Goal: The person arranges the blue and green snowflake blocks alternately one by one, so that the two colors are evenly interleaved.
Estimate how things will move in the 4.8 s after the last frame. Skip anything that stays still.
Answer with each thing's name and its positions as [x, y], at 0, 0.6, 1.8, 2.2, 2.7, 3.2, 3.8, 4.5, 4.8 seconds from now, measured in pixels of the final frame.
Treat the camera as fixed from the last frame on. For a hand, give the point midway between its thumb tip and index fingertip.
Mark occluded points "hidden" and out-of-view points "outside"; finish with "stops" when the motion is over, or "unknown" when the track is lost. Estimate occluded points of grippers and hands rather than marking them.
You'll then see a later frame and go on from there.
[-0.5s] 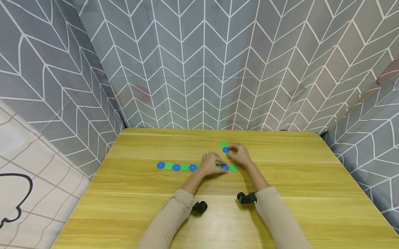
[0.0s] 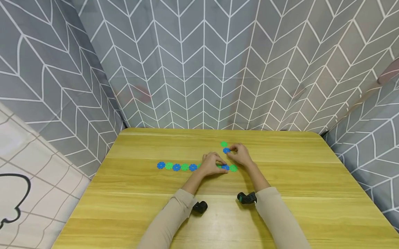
blue snowflake block: [226, 151] [237, 157] [243, 167] stops
left hand: [227, 170] [227, 170] [227, 170] [227, 170] [227, 170] [235, 168] [243, 169] stops
right hand: [228, 153] [240, 159] [245, 170] [244, 170] [243, 171] [243, 170] [236, 149] [228, 149] [226, 147]

